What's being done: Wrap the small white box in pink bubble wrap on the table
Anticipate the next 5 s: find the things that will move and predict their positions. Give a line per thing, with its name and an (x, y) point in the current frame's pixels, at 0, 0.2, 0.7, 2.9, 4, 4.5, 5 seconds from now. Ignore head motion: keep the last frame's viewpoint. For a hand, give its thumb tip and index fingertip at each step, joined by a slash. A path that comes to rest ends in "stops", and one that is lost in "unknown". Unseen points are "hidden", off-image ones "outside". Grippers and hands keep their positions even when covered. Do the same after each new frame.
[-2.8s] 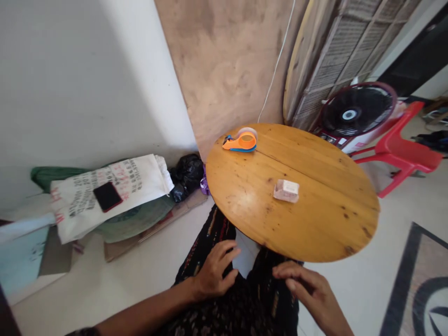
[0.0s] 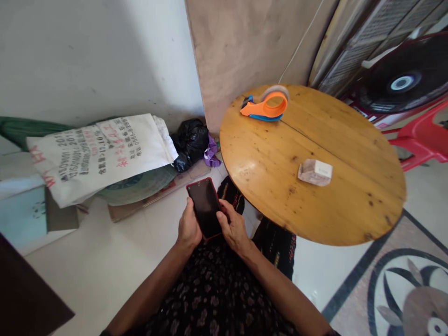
small white box: (316, 172) (316, 172) (316, 172) (316, 172) (324, 179) (330, 181) (329, 180)
pink bubble wrap sheet: (314, 173) (314, 173) (314, 173) (314, 173) (323, 177) (328, 181) (328, 180)
smartphone in red case: (206, 207) (207, 214) (214, 218) hidden hidden hidden hidden
left hand: (191, 200)/(206, 194) (192, 203)/(207, 199) (202, 203)/(217, 202) unknown
right hand: (219, 213)/(217, 201) (224, 218)/(220, 207) (241, 220)/(231, 220) (279, 246)/(267, 239) (333, 191)/(341, 175) (345, 198)/(351, 181) (343, 194)/(343, 185)

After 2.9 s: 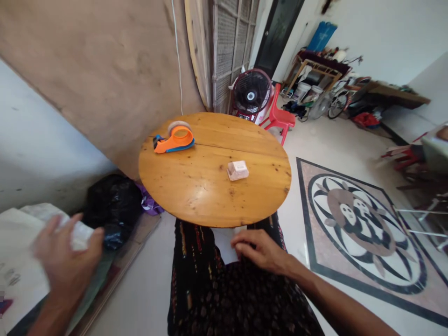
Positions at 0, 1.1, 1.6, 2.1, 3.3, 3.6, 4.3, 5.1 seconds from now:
right hand: (239, 245)/(229, 247) (252, 176)/(249, 164) (258, 177)/(254, 166) (256, 175)/(252, 170) (251, 169)/(249, 174) (249, 167)/(249, 171) (251, 169)/(247, 172) (253, 166)/(248, 167)

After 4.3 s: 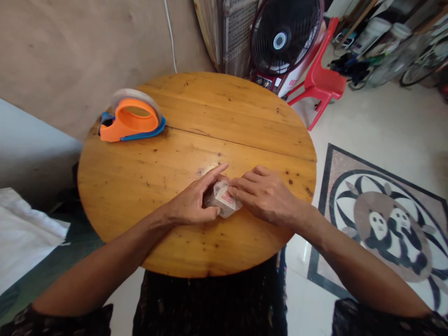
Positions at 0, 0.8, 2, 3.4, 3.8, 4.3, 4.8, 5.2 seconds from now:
small white box: (225, 199) (226, 198) (223, 190) (224, 200) (229, 194) stops
pink bubble wrap sheet: (223, 198) (224, 196) (225, 186) (233, 177) (232, 179) stops
left hand: (221, 211)/(229, 164) (219, 210)/(229, 164) (222, 196)/(220, 157) (221, 212)/(238, 192) (212, 185)/(218, 175) (230, 161)/(227, 146) (225, 153)/(221, 155) (228, 148)/(221, 154)
right hand: (235, 195)/(231, 194) (239, 190)/(231, 190) (233, 163)/(232, 167) (246, 135)/(246, 139) (248, 134)/(248, 137) (250, 134)/(249, 137) (239, 143)/(246, 152) (248, 153)/(246, 158)

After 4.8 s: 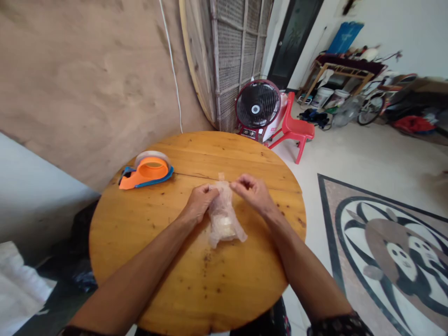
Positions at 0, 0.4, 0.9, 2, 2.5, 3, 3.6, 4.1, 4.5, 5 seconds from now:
pink bubble wrap sheet: (225, 214) (227, 216) (231, 209) (232, 209) (230, 208) (225, 217) (220, 220) stops
left hand: (221, 191)/(218, 194) (223, 188)/(218, 193) (220, 187)/(217, 192) (218, 202)/(206, 209) (209, 200)/(200, 207) (196, 191)/(189, 199) (198, 188)/(193, 195) (195, 190)/(193, 190) (205, 181)/(206, 193) (210, 203)/(224, 184)
right hand: (231, 184)/(238, 190) (240, 190)/(239, 195) (249, 188)/(248, 195) (251, 187)/(252, 194) (252, 188)/(253, 194) (254, 186)/(253, 192) (255, 185)/(254, 189) stops

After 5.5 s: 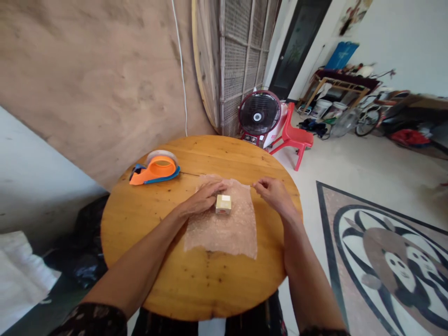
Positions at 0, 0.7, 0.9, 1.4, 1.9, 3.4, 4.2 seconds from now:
small white box: (223, 204) (223, 204) (223, 204) (223, 204) (222, 203) (274, 200) (274, 200)
pink bubble wrap sheet: (223, 218) (224, 217) (223, 215) (222, 217) (219, 219) (207, 215) (217, 217)
left hand: (219, 196)/(230, 187) (216, 196)/(227, 180) (213, 196)/(225, 183) (212, 202)/(225, 184) (219, 221)/(227, 189) (218, 211)/(227, 191) (218, 209)/(222, 191)
right hand: (255, 185)/(255, 192) (242, 195)/(242, 192) (241, 192)/(241, 187) (242, 188)/(244, 190) (229, 203)/(224, 192) (191, 205)/(199, 193) (230, 191)/(234, 189)

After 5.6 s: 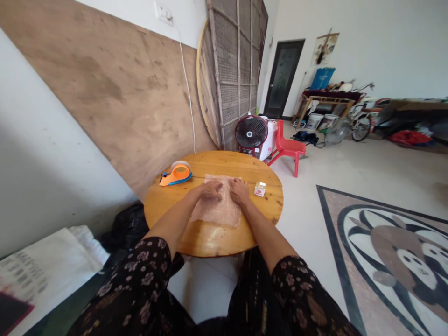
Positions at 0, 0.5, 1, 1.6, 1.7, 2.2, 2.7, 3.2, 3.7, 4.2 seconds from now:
small white box: (260, 189) (260, 189) (260, 189) (260, 189) (260, 189) (260, 189) (260, 189) (260, 189) (258, 187) (212, 187)
right hand: (232, 186)/(229, 182) (232, 186)/(229, 183) (230, 185)/(230, 184) (232, 183)/(232, 182) (231, 183)/(232, 183) (232, 187)/(231, 184) (233, 187)/(232, 183) (235, 183)/(234, 177) (257, 187)/(257, 179) (211, 181)/(209, 182)

